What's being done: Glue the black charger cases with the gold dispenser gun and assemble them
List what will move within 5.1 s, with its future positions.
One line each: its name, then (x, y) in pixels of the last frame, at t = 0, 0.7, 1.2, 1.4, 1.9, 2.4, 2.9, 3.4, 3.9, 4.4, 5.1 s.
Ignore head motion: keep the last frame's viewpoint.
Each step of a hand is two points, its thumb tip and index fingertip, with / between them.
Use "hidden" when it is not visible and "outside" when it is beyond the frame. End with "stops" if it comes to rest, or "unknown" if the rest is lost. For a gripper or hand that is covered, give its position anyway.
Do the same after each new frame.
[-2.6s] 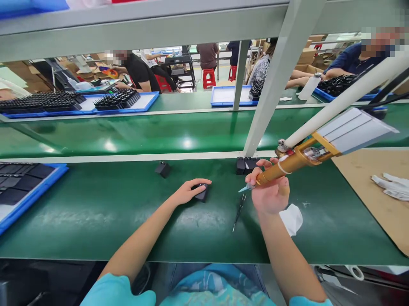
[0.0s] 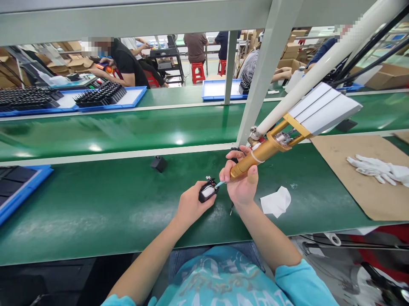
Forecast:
gold dispenser gun: (265, 150) (260, 153) (261, 151) (265, 151) (271, 149) (273, 149) (273, 150) (274, 150) (274, 149) (277, 147) (277, 147)
black charger case: (208, 191) (212, 190) (209, 189) (204, 191) (205, 189) (211, 192) (212, 195) (200, 195) (177, 168) (180, 185) (174, 186)
left hand: (212, 195)/(208, 187) (217, 193)/(214, 182) (213, 194)/(210, 183) (207, 196)/(207, 187) (210, 187)/(211, 180) (214, 193)/(211, 186) (211, 192)/(211, 185) (197, 183)/(198, 176) (184, 166)/(175, 156) (171, 175)/(180, 160) (167, 176)/(177, 159)
right hand: (254, 164)/(241, 150) (247, 167)/(234, 161) (252, 169)/(239, 152) (260, 167)/(244, 155) (265, 162)/(254, 151) (266, 162)/(256, 154) (268, 163)/(256, 153) (267, 163)/(259, 153) (268, 162)/(263, 147) stops

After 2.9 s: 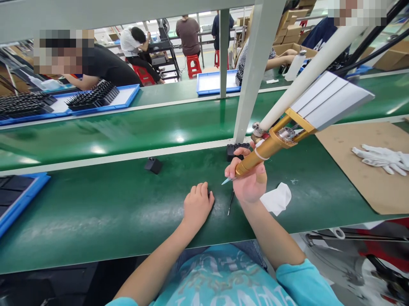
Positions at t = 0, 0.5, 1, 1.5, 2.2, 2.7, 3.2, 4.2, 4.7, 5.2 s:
gold dispenser gun: (267, 148) (267, 148) (268, 147) (272, 144) (272, 145) (271, 145) (274, 142) (268, 147) (269, 144) (271, 143)
black charger case: (208, 196) (195, 197) (170, 169) (166, 193) (161, 193) (162, 165) (159, 165) (153, 166) stops
black charger case: hidden hidden hidden hidden (245, 128) (245, 128) (236, 125) (223, 121) (199, 177) (193, 187)
left hand: (208, 192)/(207, 185) (192, 185)/(194, 176) (178, 167)/(168, 156) (158, 181)/(168, 163) (153, 182)/(165, 162) (169, 165)/(164, 154) (175, 154)/(163, 141) (227, 131)/(220, 121) (202, 181)/(208, 168) (205, 177)/(209, 178)
right hand: (261, 163)/(249, 152) (261, 163)/(252, 152) (262, 161)/(257, 145) (263, 159)/(257, 144) (263, 159)/(257, 143) (262, 159)/(258, 145) (264, 157)/(259, 146) (260, 160)/(252, 149) (259, 159)/(254, 148) (259, 160)/(255, 146)

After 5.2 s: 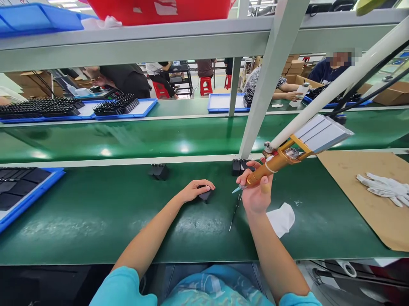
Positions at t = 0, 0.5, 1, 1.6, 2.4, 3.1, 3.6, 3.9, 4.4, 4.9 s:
gold dispenser gun: (276, 162) (277, 163) (272, 162) (266, 165) (260, 162) (254, 164) (259, 161) (267, 161) (272, 162) (271, 162)
black charger case: (205, 194) (203, 194) (211, 195) (210, 193) (205, 192) (206, 193) (205, 189) (205, 188) (210, 187) (214, 187)
left hand: (210, 188)/(214, 190) (212, 198)/(217, 188) (211, 193)/(214, 187) (215, 202)/(215, 192) (214, 201)/(213, 191) (217, 202)/(215, 193) (213, 198)/(213, 187) (212, 196)/(213, 185) (209, 192)/(217, 180) (215, 192)/(213, 187)
right hand: (264, 176)/(261, 163) (263, 176)/(263, 162) (257, 175)/(254, 162) (250, 175)/(244, 162) (244, 173)/(242, 157) (232, 174)/(230, 169) (247, 176)/(242, 157) (258, 174)/(253, 160) (261, 175)/(256, 164) (259, 174)/(256, 164)

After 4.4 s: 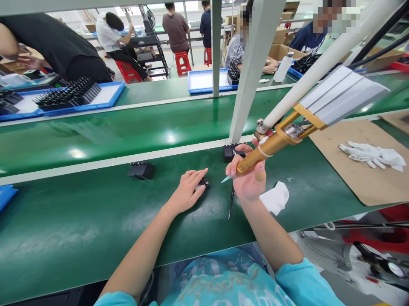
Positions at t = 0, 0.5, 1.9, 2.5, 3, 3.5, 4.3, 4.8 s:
black charger case: (203, 184) (206, 182) (189, 187) (177, 176) (159, 167) (153, 169) stops
black charger case: (228, 153) (228, 153) (228, 153) (228, 153) (228, 153) (218, 162) (203, 181) (205, 186)
left hand: (203, 185)/(209, 170) (209, 183)/(206, 178) (182, 172)/(188, 158) (184, 171)/(176, 156) (181, 160)/(174, 148) (222, 170)/(221, 154) (210, 184)/(211, 169) (209, 190)/(209, 174)

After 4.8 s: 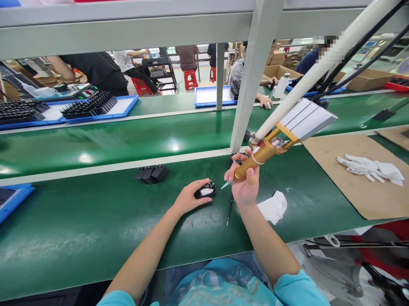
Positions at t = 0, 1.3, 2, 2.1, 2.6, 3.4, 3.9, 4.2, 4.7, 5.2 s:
gold dispenser gun: (263, 154) (255, 155) (247, 156) (249, 154) (261, 154) stops
black charger case: (206, 191) (206, 192) (207, 194) (205, 191) (203, 187) (207, 191) (179, 174) (168, 171) (163, 173) (163, 173)
black charger case: (247, 137) (247, 137) (247, 137) (247, 137) (247, 137) (247, 137) (247, 137) (247, 137) (162, 142) (195, 182)
left hand: (210, 196)/(210, 181) (212, 197)/(209, 186) (213, 198)/(210, 186) (210, 197)/(208, 186) (208, 184)/(211, 179) (212, 195)/(208, 186) (185, 173)/(178, 166) (174, 169)/(166, 160) (172, 143)/(161, 136) (195, 188)/(200, 174)
right hand: (249, 167)/(247, 155) (239, 169)/(236, 155) (236, 173)/(229, 156) (239, 171)/(232, 154) (250, 168)/(245, 153) (251, 168)/(247, 156) stops

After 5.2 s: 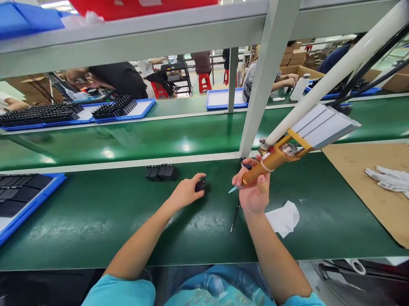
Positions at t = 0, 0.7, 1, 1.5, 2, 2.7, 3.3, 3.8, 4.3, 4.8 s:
gold dispenser gun: (272, 162) (274, 161) (274, 161) (266, 164) (266, 164) (255, 163) (252, 164) (270, 161) stops
black charger case: (201, 184) (199, 197) (208, 198) (210, 197) (208, 199) (206, 199) (206, 201) (205, 198) (215, 200) (219, 200)
left hand: (202, 190)/(207, 176) (208, 199)/(210, 190) (207, 193)/(213, 188) (213, 203)/(212, 190) (214, 205)/(212, 193) (215, 204)/(215, 190) (214, 204)/(214, 190) (208, 187)/(217, 184) (217, 200)/(219, 195) (220, 202)/(217, 194)
right hand: (261, 174)/(257, 162) (261, 174)/(258, 158) (259, 175)/(256, 160) (248, 177)/(246, 161) (247, 178)/(241, 169) (235, 177)/(231, 159) (239, 181)/(234, 162) (257, 176)/(251, 161) (258, 176)/(254, 163) (260, 178)/(255, 164)

